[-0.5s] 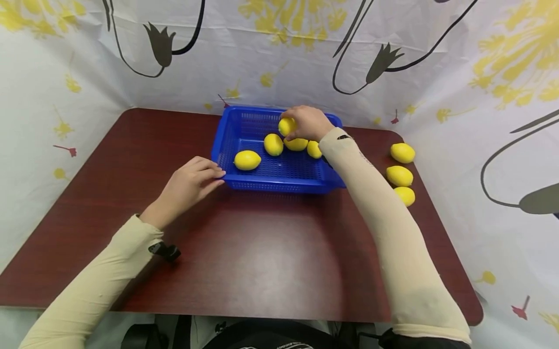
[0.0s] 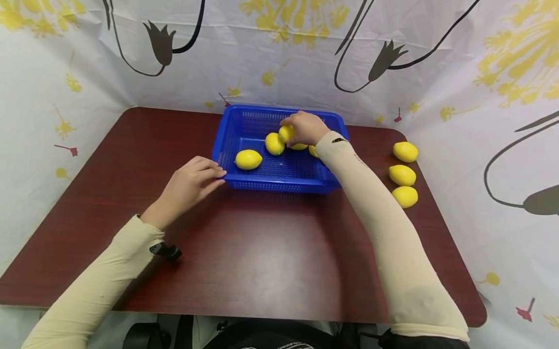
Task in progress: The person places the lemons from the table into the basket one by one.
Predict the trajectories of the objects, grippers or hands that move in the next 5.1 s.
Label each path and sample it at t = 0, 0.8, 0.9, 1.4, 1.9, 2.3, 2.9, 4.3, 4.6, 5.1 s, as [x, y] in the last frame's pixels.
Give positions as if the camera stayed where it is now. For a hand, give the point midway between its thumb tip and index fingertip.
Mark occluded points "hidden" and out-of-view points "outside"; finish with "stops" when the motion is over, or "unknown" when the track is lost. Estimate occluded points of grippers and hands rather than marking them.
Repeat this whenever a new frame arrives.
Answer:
yellow lemon: [286, 134] [277, 139] [277, 139] [275, 140] [273, 142] [273, 143] [271, 145] [279, 151] stops
yellow lemon: [274, 143] [258, 143] stops
right hand: [288, 136] [280, 141] [279, 141] [278, 142] [276, 143] [275, 145] [274, 147] [282, 143] [287, 139] [301, 133]

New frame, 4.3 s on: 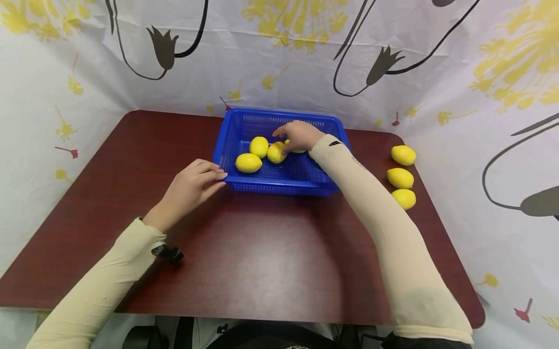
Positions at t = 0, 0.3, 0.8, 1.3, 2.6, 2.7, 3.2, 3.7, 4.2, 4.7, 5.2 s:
right hand: [282, 145] [287, 141] [301, 136] [317, 137] [381, 155] [385, 158] [398, 176] [404, 192] [405, 199] stops

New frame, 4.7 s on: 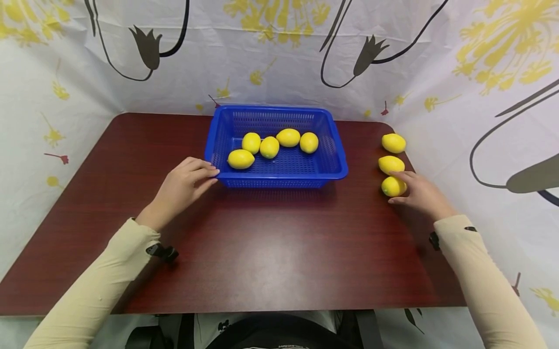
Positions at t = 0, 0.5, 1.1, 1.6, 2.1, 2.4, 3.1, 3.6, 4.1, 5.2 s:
yellow lemon: [394, 186] [394, 186] [395, 186] [394, 177] [389, 163] [381, 154] [364, 141] [355, 136] [341, 131] [313, 130]
right hand: [395, 188] [395, 188] [395, 186] [395, 178] [391, 163] [384, 155] [367, 142] [356, 138] [342, 133] [314, 132]

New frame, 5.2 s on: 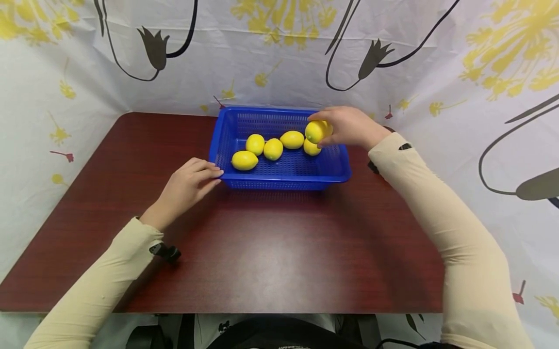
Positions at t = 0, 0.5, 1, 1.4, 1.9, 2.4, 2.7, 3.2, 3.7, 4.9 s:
yellow lemon: [318, 132] [311, 132] [299, 131] [288, 130] [282, 126] [281, 125] [281, 127] [277, 129] [276, 129] [271, 133]
right hand: [318, 134] [312, 135] [299, 134] [289, 133] [283, 129] [282, 128] [283, 129] [280, 130] [278, 129] [273, 134]

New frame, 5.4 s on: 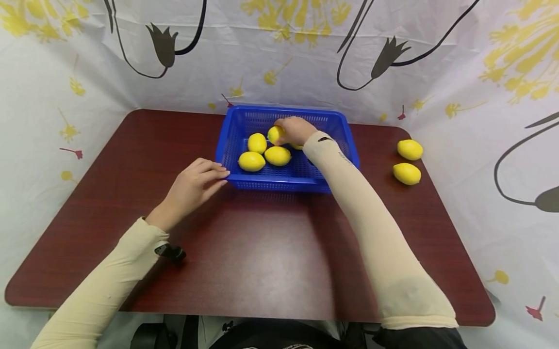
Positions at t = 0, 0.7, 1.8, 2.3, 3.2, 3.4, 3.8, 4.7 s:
right hand: [278, 135] [277, 141] [277, 143] [279, 141] [290, 126] [295, 121] [300, 119] [329, 115]

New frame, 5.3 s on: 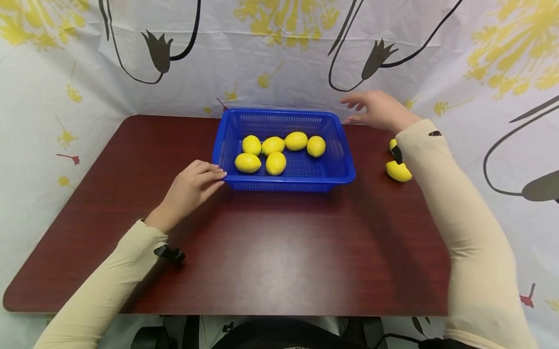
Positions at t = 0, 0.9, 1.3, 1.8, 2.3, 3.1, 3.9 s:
right hand: [348, 111] [384, 110] [392, 117] [399, 125] [404, 128] [407, 129] [405, 133]

